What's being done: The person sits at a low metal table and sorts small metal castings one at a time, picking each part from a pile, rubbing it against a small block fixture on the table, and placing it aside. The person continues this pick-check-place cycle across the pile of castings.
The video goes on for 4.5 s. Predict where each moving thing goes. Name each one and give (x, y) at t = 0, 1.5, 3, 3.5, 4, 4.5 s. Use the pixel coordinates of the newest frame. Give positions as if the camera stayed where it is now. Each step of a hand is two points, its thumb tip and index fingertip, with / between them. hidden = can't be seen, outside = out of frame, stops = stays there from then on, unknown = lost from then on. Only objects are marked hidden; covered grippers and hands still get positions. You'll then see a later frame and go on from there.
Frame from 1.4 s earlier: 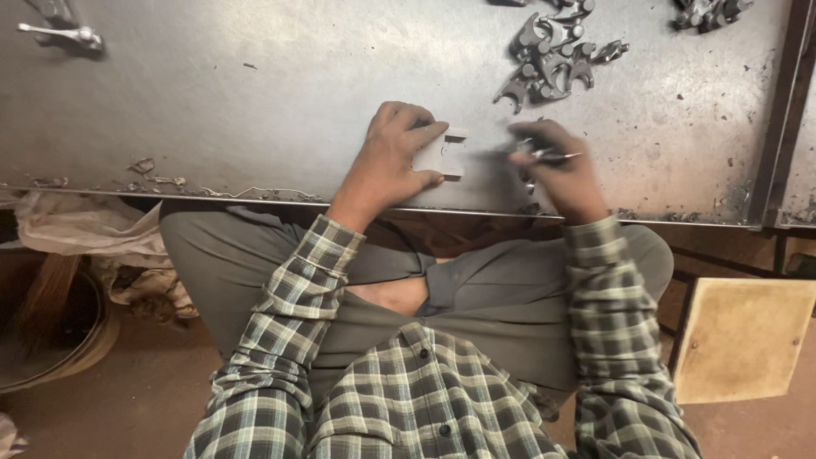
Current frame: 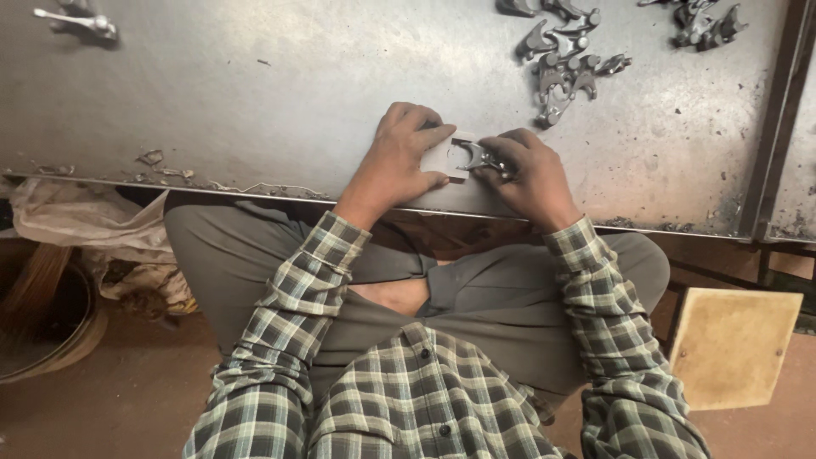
forked metal casting: (551, 105) (502, 160) hidden hidden hidden hidden
forked metal casting: hidden hidden (543, 79) (525, 147) (501, 155) (475, 154)
left hand: (442, 185)/(453, 131) (442, 183)/(451, 130) (434, 186)/(432, 131) (439, 184)/(439, 129) stops
right hand: (479, 172)/(485, 144) (501, 168)/(509, 147) outside (554, 73)/(576, 33) (502, 167)/(510, 140) (482, 170)/(487, 148)

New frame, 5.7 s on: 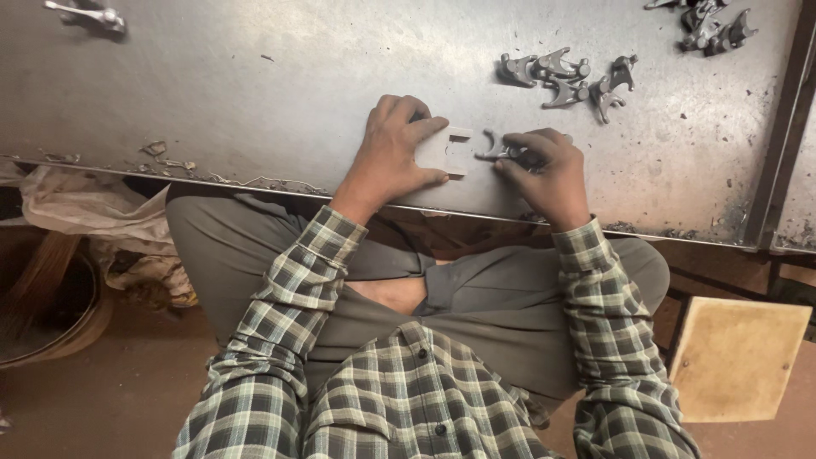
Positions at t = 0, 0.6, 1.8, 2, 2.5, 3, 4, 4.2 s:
forked metal casting: (501, 149) (482, 151) hidden hidden hidden hidden hidden hidden
forked metal casting: (556, 137) (556, 137) (516, 151) (489, 153) (490, 153) hidden hidden hidden
forked metal casting: (565, 93) (565, 93) (565, 93) (565, 93) (565, 93) (564, 93) (478, 153) (493, 165)
right hand: (499, 163)/(508, 138) (486, 166)/(488, 140) (516, 162)/(524, 138) (486, 165)/(495, 141) (486, 166)/(490, 142) (578, 103)/(589, 83) (490, 164)/(482, 139) (529, 183)/(514, 154)

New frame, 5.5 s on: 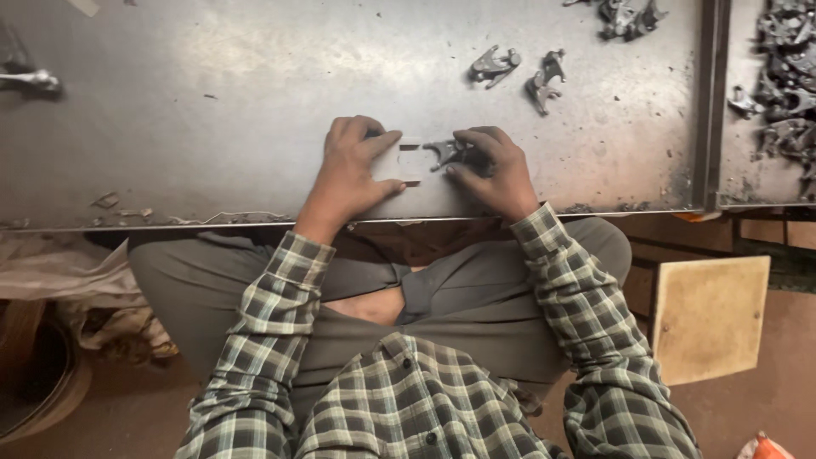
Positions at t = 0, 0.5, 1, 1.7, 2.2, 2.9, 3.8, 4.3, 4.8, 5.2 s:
forked metal casting: (446, 153) (425, 158) hidden hidden hidden hidden hidden hidden hidden hidden
forked metal casting: (543, 92) (543, 92) (535, 92) (458, 164) (438, 159) hidden hidden hidden hidden hidden
forked metal casting: (488, 62) (488, 62) (488, 62) (488, 62) (488, 62) (515, 117) (441, 157) (433, 157) (529, 121) hidden
forked metal casting: (501, 69) (501, 69) (501, 69) (501, 69) (501, 69) (501, 69) (501, 69) (501, 69) (501, 69) (473, 89)
right hand: (456, 167)/(458, 136) (438, 169)/(437, 149) (520, 96)/(532, 82) (464, 175)/(463, 146) (447, 168)/(451, 143) (514, 116)/(519, 104) (450, 167)/(450, 144) (442, 171)/(440, 147) (533, 95)/(533, 86) (469, 101)/(473, 78)

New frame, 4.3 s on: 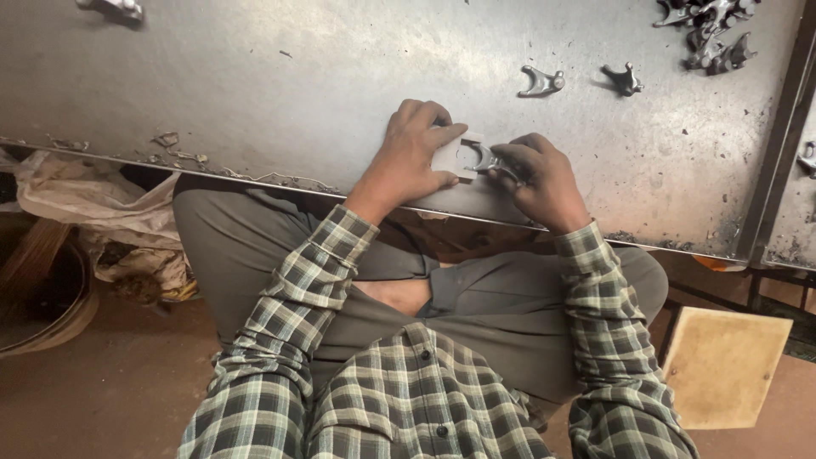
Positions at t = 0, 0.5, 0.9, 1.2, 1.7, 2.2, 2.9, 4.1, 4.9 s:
forked metal casting: (486, 158) (596, 140) hidden hidden hidden hidden hidden hidden hidden
forked metal casting: (542, 83) (542, 83) (545, 98) (509, 158) (489, 163) hidden hidden hidden hidden
forked metal casting: (622, 80) (622, 80) (622, 80) (622, 80) (622, 80) (622, 80) (536, 143) (539, 184) hidden
right hand: (493, 174)/(495, 150) (606, 114)/(606, 105) (532, 108)/(541, 85) (506, 169)/(512, 144) (495, 173)/(491, 149) (790, 146)/outside (529, 156)/(536, 132) (536, 197)/(540, 178) (630, 122)/(660, 90)

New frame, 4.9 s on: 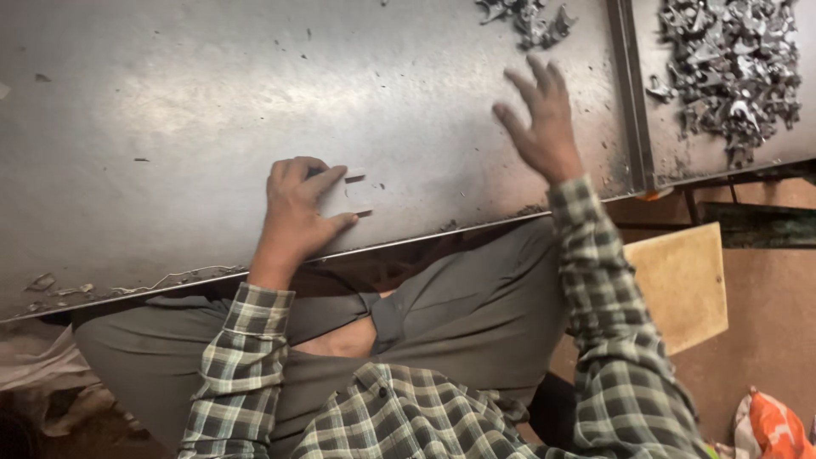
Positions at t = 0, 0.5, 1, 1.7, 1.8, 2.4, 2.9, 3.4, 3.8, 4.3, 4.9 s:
pile of metal castings: hidden outside outside (444, 50) (440, 68) stops
forked metal casting: hidden hidden hidden hidden hidden (409, 171) (397, 186) (390, 184) (419, 170) hidden hidden
forked metal casting: hidden hidden hidden hidden hidden hidden hidden hidden hidden (464, 140) (380, 185)
right hand: (495, 108)/(509, 74) outside outside (405, 65)/(421, 19) (415, 64)/(425, 29) (410, 186)/(414, 161) (399, 196)/(401, 178) (393, 192)/(394, 173) (411, 169)/(409, 155) (445, 147)/(452, 129) (391, 197)/(389, 175)

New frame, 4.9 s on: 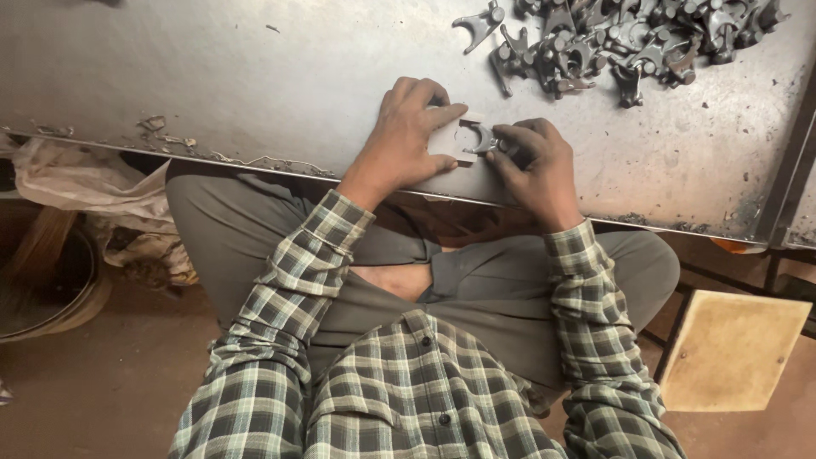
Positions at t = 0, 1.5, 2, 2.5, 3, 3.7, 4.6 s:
forked metal casting: (515, 54) (520, 131) (487, 139) hidden hidden hidden hidden
forked metal casting: (501, 70) (501, 70) (501, 70) (501, 70) (517, 70) (506, 141) (490, 134)
right hand: (493, 157)/(500, 133) (517, 144)/(527, 124) (490, 152)/(495, 132) outside (512, 96)/(488, 65) (508, 153)/(516, 131) (499, 148)/(505, 127)

